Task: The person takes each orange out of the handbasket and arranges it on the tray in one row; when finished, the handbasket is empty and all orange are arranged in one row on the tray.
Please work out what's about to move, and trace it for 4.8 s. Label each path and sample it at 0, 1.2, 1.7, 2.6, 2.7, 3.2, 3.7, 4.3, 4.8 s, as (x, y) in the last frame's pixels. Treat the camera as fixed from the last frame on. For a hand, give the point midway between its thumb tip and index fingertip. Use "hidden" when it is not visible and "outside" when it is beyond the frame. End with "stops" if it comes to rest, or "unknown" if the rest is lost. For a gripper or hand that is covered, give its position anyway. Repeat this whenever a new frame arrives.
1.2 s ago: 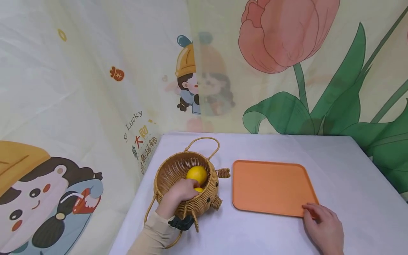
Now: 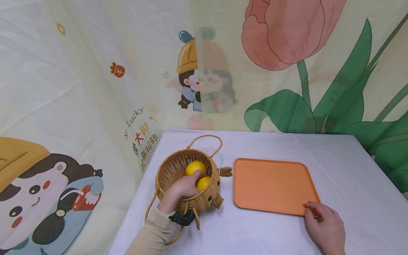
yellow orange: (204, 185) (206, 186) (206, 184) (202, 165) (204, 163) (229, 171) (260, 184) (278, 182) (280, 172)
left hand: (205, 186) (210, 186) (211, 186) (205, 161) (207, 159) (233, 166) (265, 180) (282, 177) (282, 167)

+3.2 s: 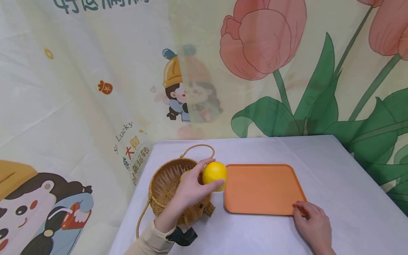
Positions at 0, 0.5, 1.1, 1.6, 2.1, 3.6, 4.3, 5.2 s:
yellow orange: (215, 176) (244, 186) (263, 183) (266, 174) (271, 169) (271, 166) stops
left hand: (218, 171) (249, 182) (267, 178) (268, 169) (270, 165) (270, 163) stops

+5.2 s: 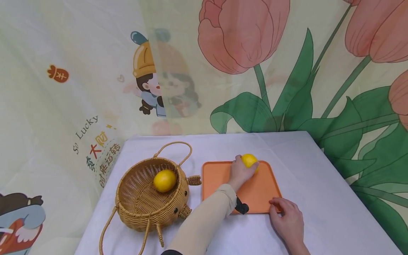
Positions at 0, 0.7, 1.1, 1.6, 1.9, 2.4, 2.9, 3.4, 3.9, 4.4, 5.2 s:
left hand: (248, 160) (248, 161) (247, 161) (247, 162) (246, 162) (246, 162) (244, 162) (237, 168) (221, 180) (190, 162) (174, 149)

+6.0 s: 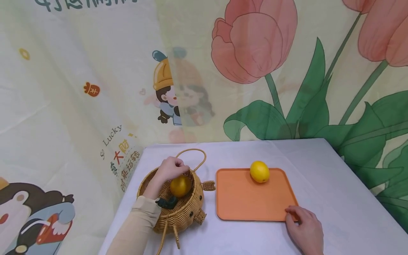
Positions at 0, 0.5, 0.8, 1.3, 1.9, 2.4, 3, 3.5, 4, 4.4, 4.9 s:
left hand: (185, 171) (186, 180) stops

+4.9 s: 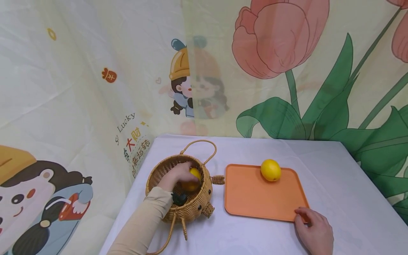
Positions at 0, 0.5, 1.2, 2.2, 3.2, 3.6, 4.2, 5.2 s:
yellow orange: (191, 179) (193, 177) (191, 174) (218, 171) (250, 179) (252, 180) (252, 181) (248, 178)
left hand: (197, 175) (199, 173) (198, 172) (222, 165) (253, 171) (256, 173) (257, 175) (252, 172)

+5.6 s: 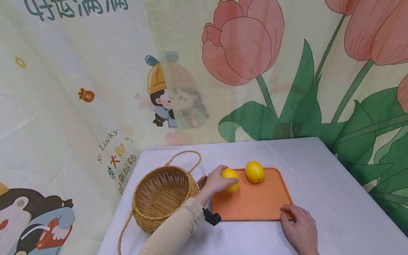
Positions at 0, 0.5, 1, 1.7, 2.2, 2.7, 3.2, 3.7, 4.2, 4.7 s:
left hand: (233, 174) (230, 173) (229, 171) (229, 172) (229, 173) (228, 171) (227, 169) (226, 167) stops

